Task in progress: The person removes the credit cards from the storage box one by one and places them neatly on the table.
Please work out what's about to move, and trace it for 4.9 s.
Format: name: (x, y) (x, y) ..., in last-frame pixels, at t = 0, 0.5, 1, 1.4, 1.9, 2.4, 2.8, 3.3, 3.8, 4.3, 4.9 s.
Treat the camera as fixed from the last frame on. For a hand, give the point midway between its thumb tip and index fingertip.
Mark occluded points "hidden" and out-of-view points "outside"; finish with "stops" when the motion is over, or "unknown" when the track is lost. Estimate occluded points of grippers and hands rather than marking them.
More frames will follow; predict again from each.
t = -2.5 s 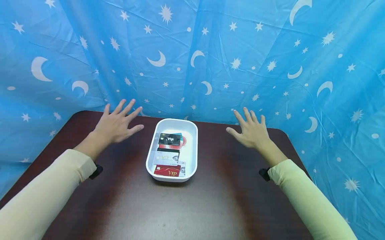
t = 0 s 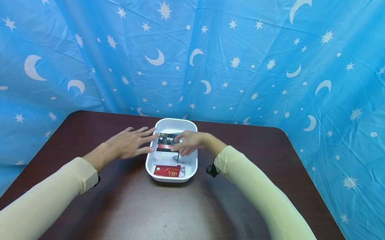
white VIP card: (166, 158) (166, 158) (165, 157) (165, 157) (164, 157) (163, 156) (167, 151) (179, 130) (207, 119) (218, 130) (222, 139)
right hand: (167, 146) (167, 146) (166, 145) (165, 146) (167, 146) (166, 149) (169, 143) (184, 123) (212, 113) (222, 124) (225, 133)

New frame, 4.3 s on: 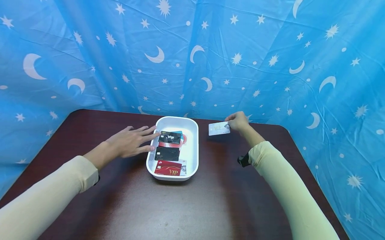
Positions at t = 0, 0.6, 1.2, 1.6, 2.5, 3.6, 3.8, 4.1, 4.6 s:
white VIP card: (219, 128) (223, 137) (224, 139) (223, 140) (219, 140) stops
right hand: (223, 122) (227, 132) (228, 135) (227, 134) (223, 136) (207, 119) (199, 117) (185, 118) (176, 123)

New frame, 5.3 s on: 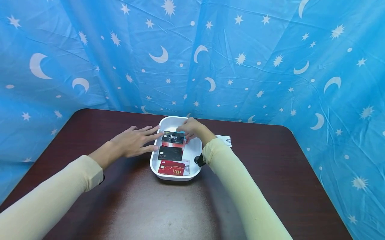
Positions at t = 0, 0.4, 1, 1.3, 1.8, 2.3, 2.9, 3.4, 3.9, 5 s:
black card with white Vip lettering: (173, 137) (173, 137) (173, 137) (173, 136) (172, 135) (175, 130) (194, 119) (213, 120) (220, 133) (223, 149)
right hand: (175, 129) (173, 128) (173, 129) (175, 129) (173, 129) (176, 123) (197, 113) (217, 116) (224, 128) (226, 145)

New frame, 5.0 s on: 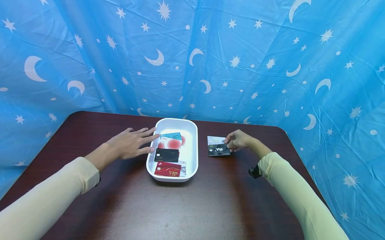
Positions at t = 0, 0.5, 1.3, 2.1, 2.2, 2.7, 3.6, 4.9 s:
right hand: (222, 146) (223, 148) (222, 149) (223, 147) (221, 140) (204, 120) (177, 126) (171, 136)

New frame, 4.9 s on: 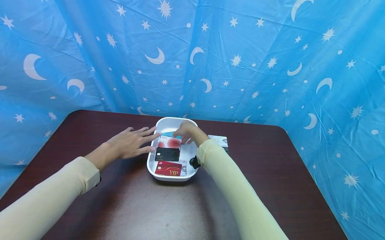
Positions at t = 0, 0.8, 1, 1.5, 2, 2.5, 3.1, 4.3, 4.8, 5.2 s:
white card with red circles: (170, 143) (169, 142) (169, 141) (169, 140) (177, 131) (196, 119) (225, 122) (241, 140) stops
right hand: (171, 135) (171, 136) (173, 136) (171, 134) (179, 124) (199, 112) (228, 116) (243, 133) (242, 138) (241, 139)

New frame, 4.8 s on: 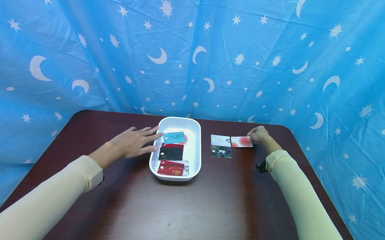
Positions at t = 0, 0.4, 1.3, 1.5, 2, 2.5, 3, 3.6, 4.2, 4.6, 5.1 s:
right hand: (245, 138) (245, 138) (244, 136) (241, 130) (224, 114) (205, 109) (181, 120) (178, 125) (175, 128) stops

